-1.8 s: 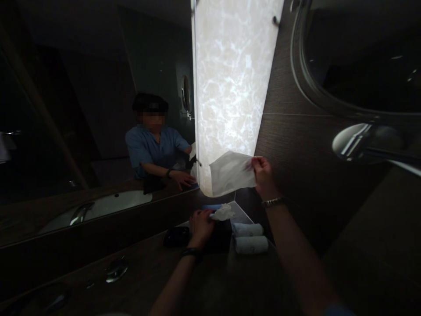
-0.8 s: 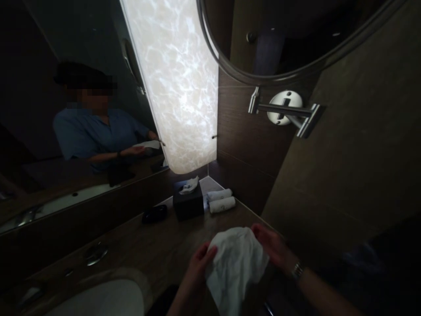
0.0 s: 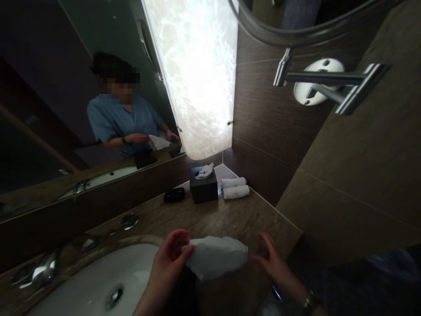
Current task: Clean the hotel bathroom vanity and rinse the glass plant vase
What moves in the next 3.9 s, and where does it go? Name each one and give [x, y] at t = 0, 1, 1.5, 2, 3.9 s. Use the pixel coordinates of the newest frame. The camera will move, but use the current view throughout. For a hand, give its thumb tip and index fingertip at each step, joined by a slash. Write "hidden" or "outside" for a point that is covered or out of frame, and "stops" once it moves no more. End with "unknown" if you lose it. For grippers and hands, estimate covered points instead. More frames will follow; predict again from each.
dark cleaning cloth: [184, 294] hidden hidden hidden [62, 249]
right hand: [249, 255]/[250, 236] [210, 172]/[211, 175] [198, 178]/[197, 180] [204, 177]/[202, 162] [57, 258]/[74, 237]

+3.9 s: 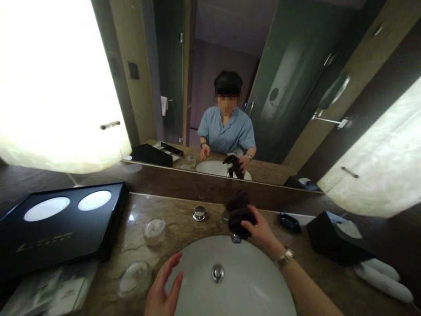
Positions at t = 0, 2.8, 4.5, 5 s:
dark cleaning cloth: [239, 213] [226, 252] [71, 233] [86, 226]
black amenity box with drawer: [56, 233] [56, 233] [73, 240] [67, 241]
left hand: [177, 274]/[178, 259] [79, 310]/[86, 283] outside outside
right hand: [244, 220]/[245, 209] [248, 247]/[251, 230] [44, 263]/[52, 242] [54, 251]/[59, 234]

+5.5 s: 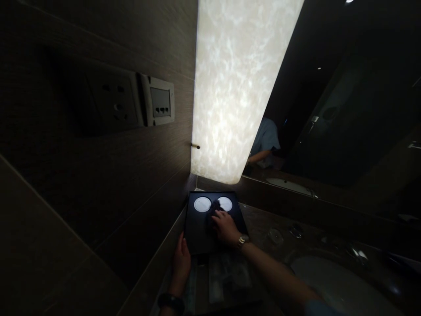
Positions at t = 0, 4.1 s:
dark cleaning cloth: [216, 215] [239, 210]
right hand: [215, 228]/[211, 218] [237, 210]/[237, 208]

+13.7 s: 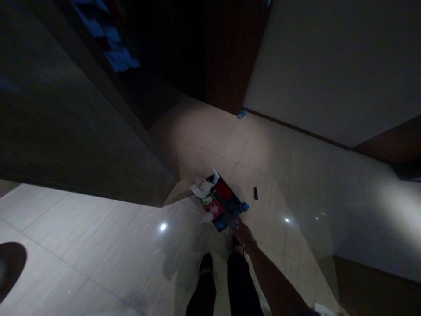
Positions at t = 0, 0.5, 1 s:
clear plastic water bottle: [230, 220] [222, 217] [229, 212]
right hand: [235, 228]/[236, 219] [219, 220]/[217, 216] [231, 207]/[237, 206]

